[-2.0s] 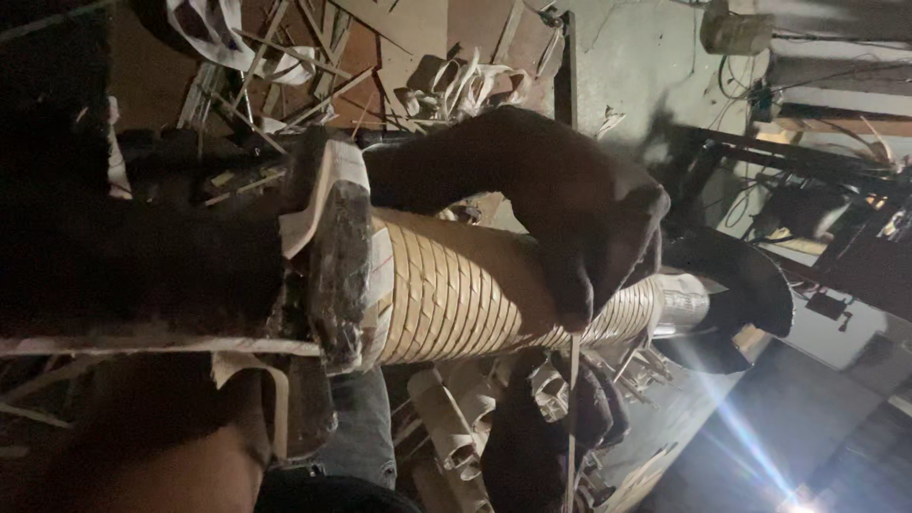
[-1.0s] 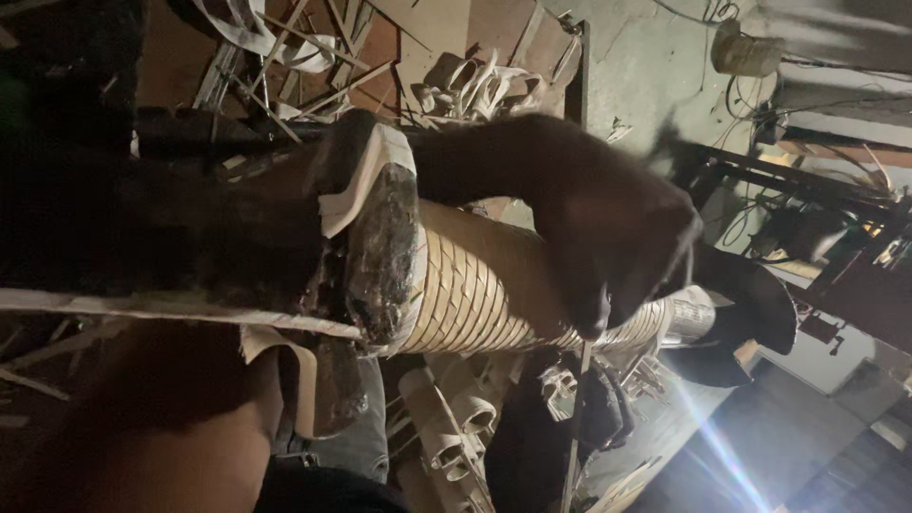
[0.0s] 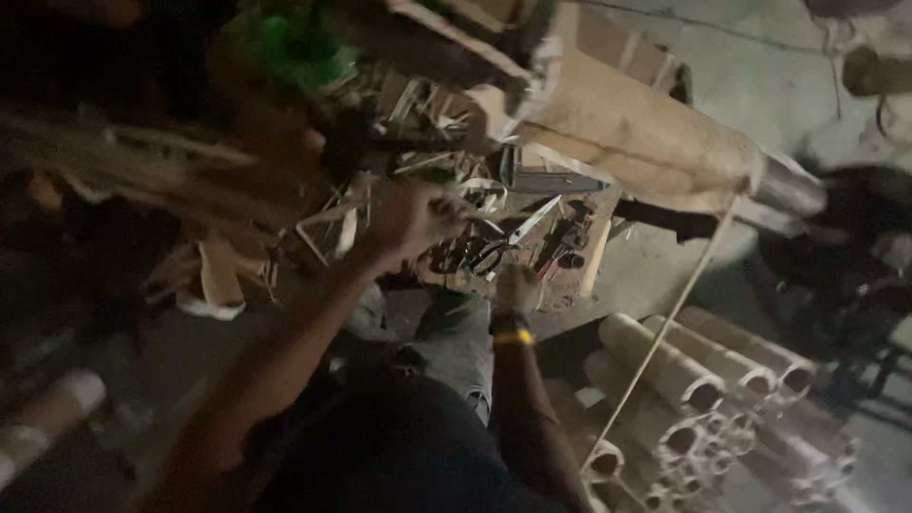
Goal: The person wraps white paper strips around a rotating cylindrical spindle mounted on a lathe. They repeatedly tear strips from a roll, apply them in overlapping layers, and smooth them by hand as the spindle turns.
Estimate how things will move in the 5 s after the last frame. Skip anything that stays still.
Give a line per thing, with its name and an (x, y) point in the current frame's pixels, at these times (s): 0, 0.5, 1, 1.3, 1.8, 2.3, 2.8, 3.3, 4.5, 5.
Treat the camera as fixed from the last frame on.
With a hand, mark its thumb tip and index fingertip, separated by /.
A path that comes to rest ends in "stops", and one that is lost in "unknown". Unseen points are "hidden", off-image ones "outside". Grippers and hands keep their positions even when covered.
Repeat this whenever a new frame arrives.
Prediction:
large metal scissors: (510, 241) (462, 225) (452, 265) (405, 265) (402, 259) (394, 267) (429, 231) (356, 149) (428, 197) (428, 197)
thin brown paper strip: (463, 217) (420, 245) (385, 187) (382, 174) (395, 207) (371, 229) (359, 231) (313, 245) (526, 224) (664, 268)
left hand: (466, 215)/(454, 200) (397, 268)/(383, 241) (351, 207)/(339, 195) (340, 196)/(326, 185) (361, 221)/(346, 206) (372, 215)/(366, 204) (359, 222)/(361, 213) (304, 218)/(300, 198) (472, 242)/(494, 222) (622, 284)/(636, 266)
right hand: (511, 259)/(518, 253) (459, 239)/(470, 226) (435, 297)/(445, 255) (426, 340)/(418, 296) (418, 362)/(403, 308) (409, 344)/(385, 334) (417, 276)/(421, 274) (331, 159)/(350, 100) (539, 245)/(547, 209) (673, 280)/(727, 260)

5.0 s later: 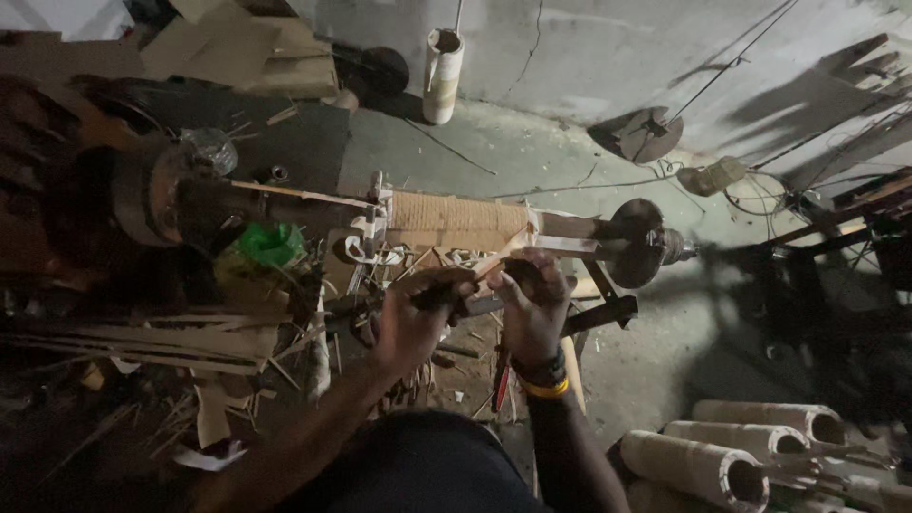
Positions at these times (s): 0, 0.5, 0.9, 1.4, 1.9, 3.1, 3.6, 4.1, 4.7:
long white wrapping strip: (499, 256) (499, 256) (499, 256) (499, 256) (499, 256) (501, 265) (490, 266) (483, 265) (486, 279)
thin brown paper strip: (484, 272) (524, 281) (522, 275) (520, 268) (535, 287) (542, 241) hidden hidden hidden
left hand: (465, 288)/(471, 277) (485, 285)/(502, 280) (494, 291)/(506, 278) (508, 302)/(507, 284) (492, 312)/(512, 300) (486, 265)/(486, 277) (471, 273)/(463, 283) (458, 273)/(447, 286) (458, 301)/(445, 322)
right hand: (495, 278)/(513, 256) (523, 282)/(539, 274) (540, 278)/(542, 261) (529, 274)/(538, 263) (551, 275)/(547, 269) (550, 230)/(549, 241) (540, 233)/(546, 238) stops

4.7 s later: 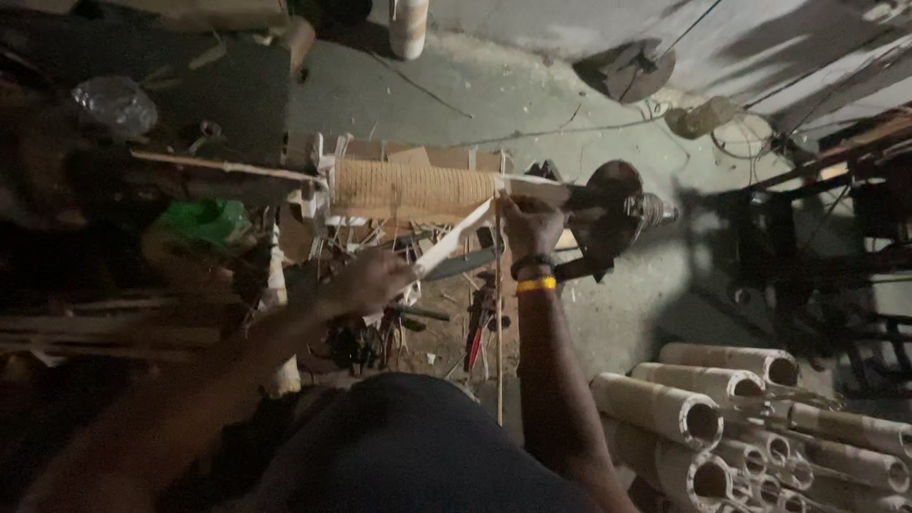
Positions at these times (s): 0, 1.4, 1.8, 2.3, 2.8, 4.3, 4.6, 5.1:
long white wrapping strip: (446, 245) (457, 252) (506, 261) (502, 256) (533, 251) (535, 293) (515, 296) (514, 299)
left hand: (413, 273)/(401, 294) (419, 285)/(413, 306) (496, 293)/(479, 312) (483, 303)/(463, 320) (528, 295)/(513, 310) (516, 258)/(509, 258) (464, 221)/(478, 219) (481, 227)/(482, 230)
right hand: (504, 195)/(511, 200) (497, 221)/(496, 210) (499, 217)/(499, 207) (496, 219)/(494, 212) (495, 225)/(494, 219) (501, 223)/(491, 219) (498, 221)/(479, 226) (496, 225)/(476, 234)

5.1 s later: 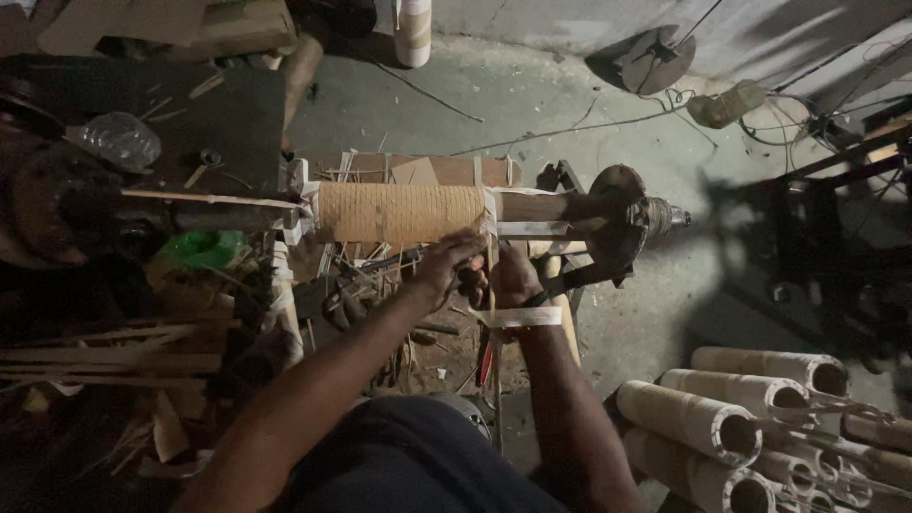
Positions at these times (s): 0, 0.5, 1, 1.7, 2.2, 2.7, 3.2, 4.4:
long white wrapping strip: (513, 316) (509, 322) (470, 256) (440, 274) (444, 273) (458, 287) (521, 276) (459, 299)
left hand: (479, 240)/(482, 243) (475, 242)/(477, 248) (457, 257)/(450, 265) (422, 288)/(408, 307) (422, 292)/(418, 306) (445, 316)/(442, 325) (584, 330)/(572, 320) (459, 298)/(461, 304)
right hand: (496, 236)/(475, 247) (490, 248)/(471, 263) (496, 249)/(484, 258) (496, 210)/(495, 218) (498, 241)/(491, 235) (498, 254)/(490, 251) (496, 292)/(481, 295) (489, 359)/(467, 363)

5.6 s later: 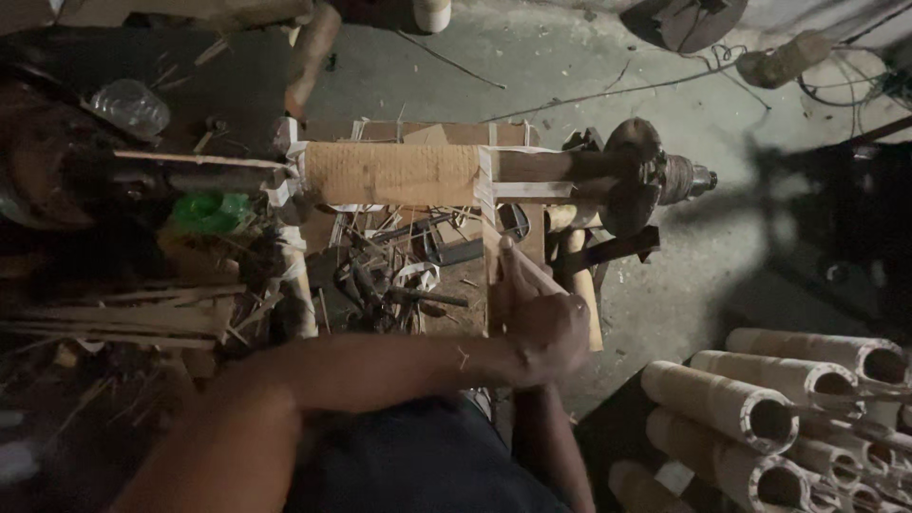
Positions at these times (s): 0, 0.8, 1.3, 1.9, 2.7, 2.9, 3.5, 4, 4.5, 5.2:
long white wrapping strip: (530, 271) (456, 322) (468, 292) (511, 314) (548, 307) (495, 331) (439, 376) (506, 293) (512, 284) (491, 304)
left hand: (599, 338)/(585, 324) (493, 271)/(496, 266) (457, 313)/(446, 323) (512, 352)/(500, 361) (492, 260)/(483, 255) (498, 261)/(488, 255) (504, 307)/(521, 302) (480, 288)/(494, 299) (521, 309)/(528, 314) (483, 315)/(486, 306)
right hand: (493, 264)/(482, 263) (467, 334)/(447, 336) (509, 334)/(509, 327) (504, 321)/(503, 294) (592, 316)/(564, 294) (529, 395)/(551, 346) (440, 414)/(430, 396) (513, 262)/(508, 276) (516, 293)/(509, 294) (492, 333)/(495, 325)

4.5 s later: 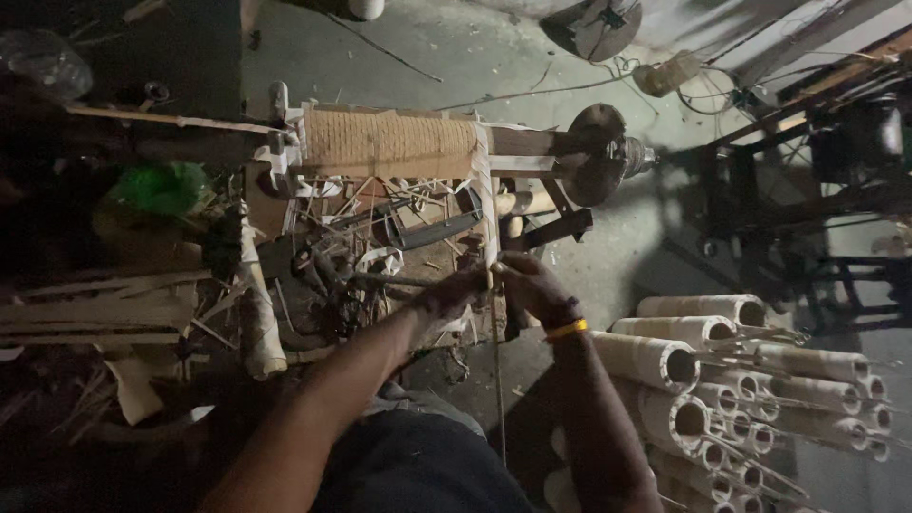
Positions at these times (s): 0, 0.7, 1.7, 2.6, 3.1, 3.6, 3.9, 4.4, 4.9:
long white wrapping strip: (490, 256) (477, 274) (467, 276) (456, 295) (461, 309) (488, 306) (510, 317) (525, 342) (430, 355)
left hand: (500, 279)/(505, 285) (466, 287)/(468, 279) (452, 283)/(454, 271) (453, 309)/(443, 316) (459, 333)/(447, 339) (516, 344)/(499, 353) (553, 352)/(531, 331) (471, 274)/(467, 281) (465, 322)/(459, 323)
right hand: (495, 264)/(488, 266) (484, 300)/(488, 291) (481, 293)/(471, 289) (486, 292)/(475, 296) (482, 295)/(477, 287) (497, 314)/(481, 299) (481, 339)/(461, 331) (485, 322)/(465, 319) (416, 372)/(396, 382)

